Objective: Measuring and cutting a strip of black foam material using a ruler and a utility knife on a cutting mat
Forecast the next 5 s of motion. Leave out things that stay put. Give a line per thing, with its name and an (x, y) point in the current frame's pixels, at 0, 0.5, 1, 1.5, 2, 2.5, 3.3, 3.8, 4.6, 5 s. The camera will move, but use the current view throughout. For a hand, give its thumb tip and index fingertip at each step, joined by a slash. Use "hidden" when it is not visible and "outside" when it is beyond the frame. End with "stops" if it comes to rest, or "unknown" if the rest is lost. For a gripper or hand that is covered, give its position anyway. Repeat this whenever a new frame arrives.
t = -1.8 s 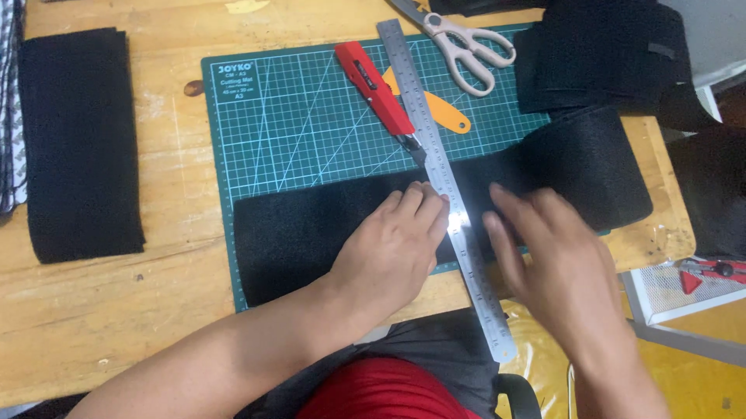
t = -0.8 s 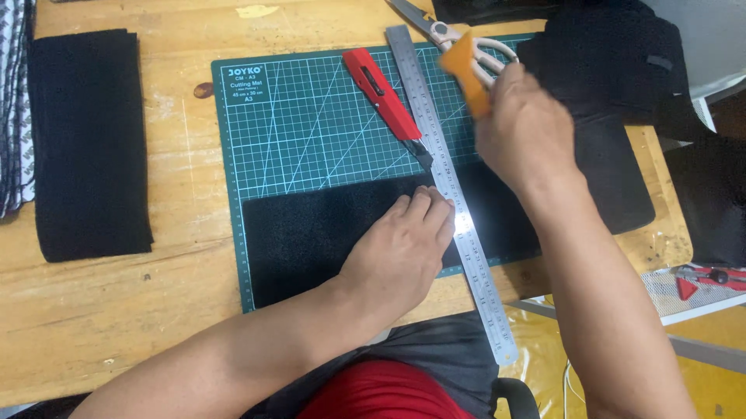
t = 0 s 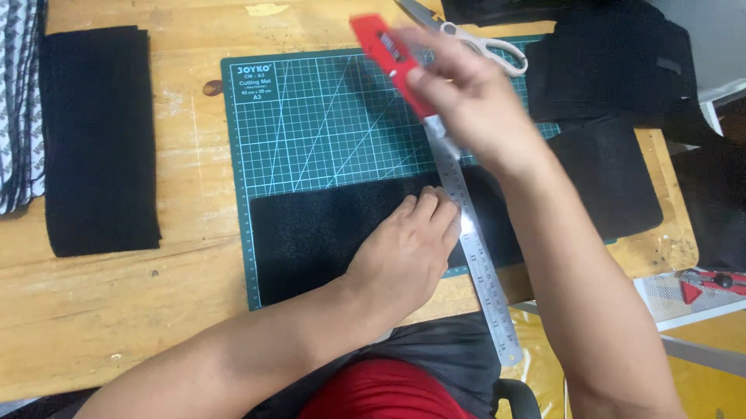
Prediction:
red utility knife: (408, 81) (655, 92) (580, 124) (543, 186) (530, 195) (532, 192) (535, 190) (536, 189) (541, 187) (542, 186)
left hand: (449, 246)/(449, 207) (445, 242)/(452, 199) (445, 242)/(455, 203) (453, 251)/(449, 204) (473, 241)/(459, 209) (478, 246)/(468, 188) (473, 251)/(464, 189) stops
right hand: (411, 77)/(395, 35) (638, 135)/(623, 76) (578, 170)/(596, 134) (511, 201)/(526, 160) (494, 211)/(501, 175) (491, 209)/(503, 172) (499, 207)/(509, 169) (502, 204)/(512, 168) (509, 203)/(514, 169) (511, 203)/(515, 168)

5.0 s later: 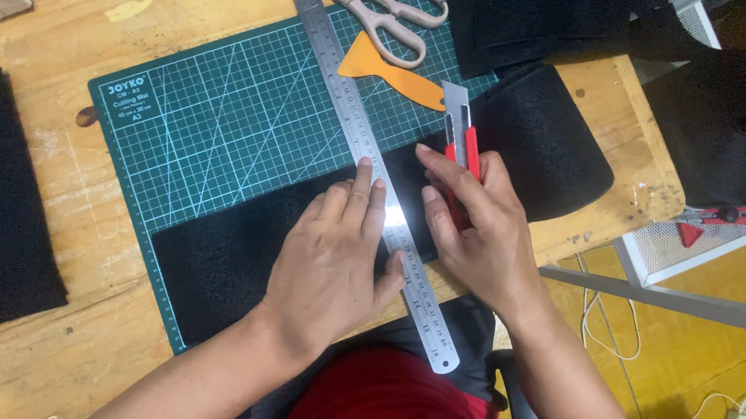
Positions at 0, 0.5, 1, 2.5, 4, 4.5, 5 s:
right hand: (428, 189)/(421, 149) (426, 190)/(421, 149) (424, 192)/(419, 149) (438, 191)/(424, 146) (443, 188)/(421, 147) stops

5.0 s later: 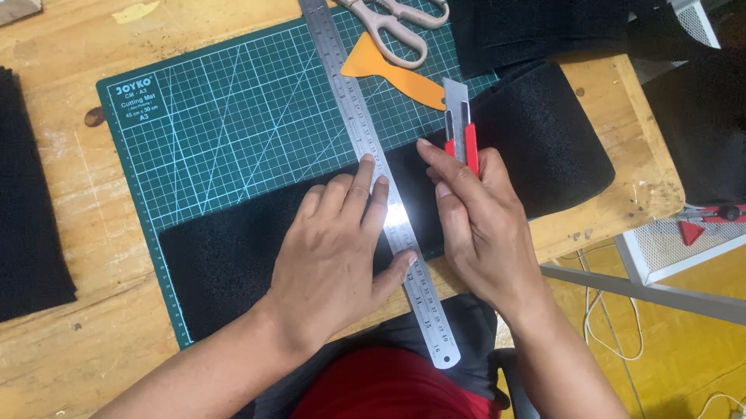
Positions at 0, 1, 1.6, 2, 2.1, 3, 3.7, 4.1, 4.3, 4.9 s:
red utility knife: (463, 157) (461, 157) (460, 159) (460, 159) (459, 159) (431, 211) (410, 208) (405, 206) stops
right hand: (445, 186)/(423, 146) (444, 185)/(422, 145) (443, 188)/(421, 145) (440, 189)/(419, 145) (441, 188)/(418, 146) (418, 247)/(439, 186) (408, 251)/(407, 183) (405, 245)/(403, 181) (407, 243)/(403, 180) (401, 243)/(400, 180)

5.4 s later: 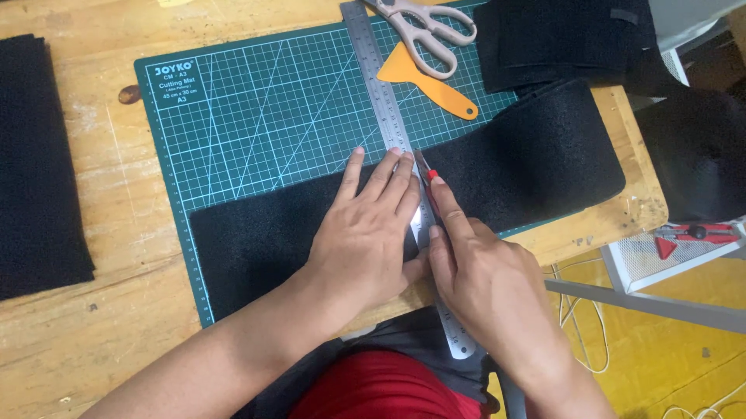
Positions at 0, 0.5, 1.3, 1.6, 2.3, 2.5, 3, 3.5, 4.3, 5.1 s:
red utility knife: (441, 203) (451, 233) (475, 304) (492, 267) (459, 214) (474, 214) (468, 216) (475, 209) (448, 203) (441, 204)
right hand: (433, 239)/(438, 181) (439, 274)/(445, 213) (469, 347)/(478, 285) (490, 318)/(499, 261) (457, 247)/(465, 204) (461, 247)/(477, 196) (480, 233)/(466, 173) (459, 242)/(480, 179) (444, 242)/(442, 189) (437, 240)/(431, 187)

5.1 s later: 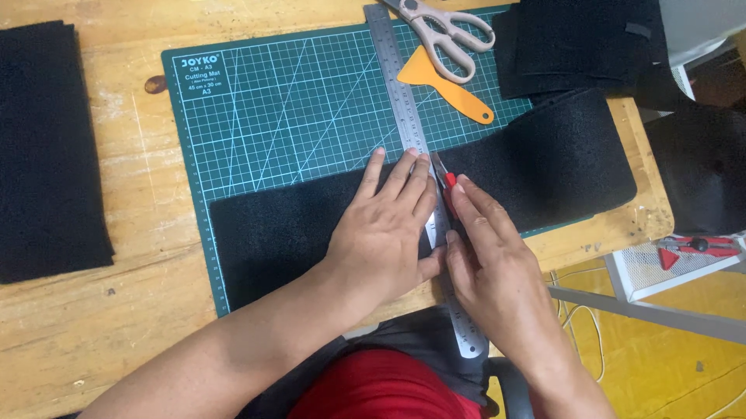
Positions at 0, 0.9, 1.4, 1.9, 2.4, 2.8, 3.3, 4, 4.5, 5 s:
red utility knife: (459, 204) (459, 205) (456, 204) (454, 203) (455, 204) (456, 215) (468, 254) (482, 303) (478, 243) (458, 208)
left hand: (454, 252)/(433, 174) (450, 258)/(435, 175) (438, 257)/(434, 177) (437, 260)/(433, 175) (444, 260)/(436, 175) (445, 249)/(435, 179) (454, 251)/(432, 179) (452, 251)/(430, 176) (455, 251)/(432, 176) (449, 257)/(434, 177)
right hand: (453, 239)/(450, 187) (452, 234)/(464, 184) (446, 233)/(454, 178) (445, 232)/(451, 176) (445, 233)/(453, 179) (441, 250)/(455, 193) (453, 291)/(463, 232) (467, 346)/(477, 287) (462, 282)/(475, 220) (447, 238)/(455, 181)

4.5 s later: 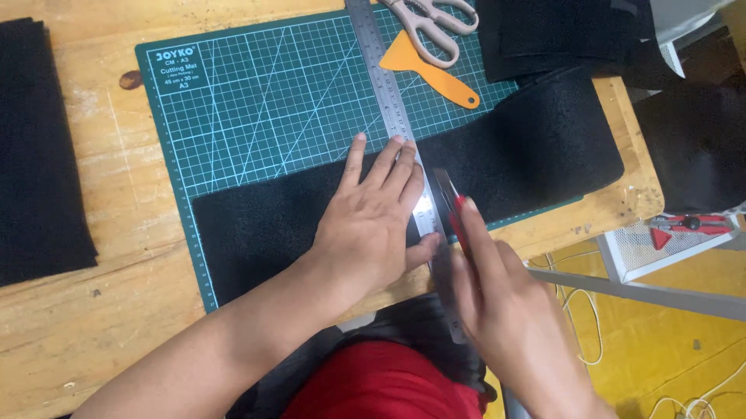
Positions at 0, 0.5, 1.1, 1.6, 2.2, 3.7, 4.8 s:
red utility knife: (466, 227) (445, 192) (454, 224) (466, 268) (473, 289) (462, 217) (469, 286)
right hand: (452, 267)/(462, 204) (435, 224)/(442, 166) (437, 259)/(448, 199) (453, 308)/(465, 247) (456, 330)/(468, 272) (451, 250)/(459, 195) (456, 323)/(465, 268)

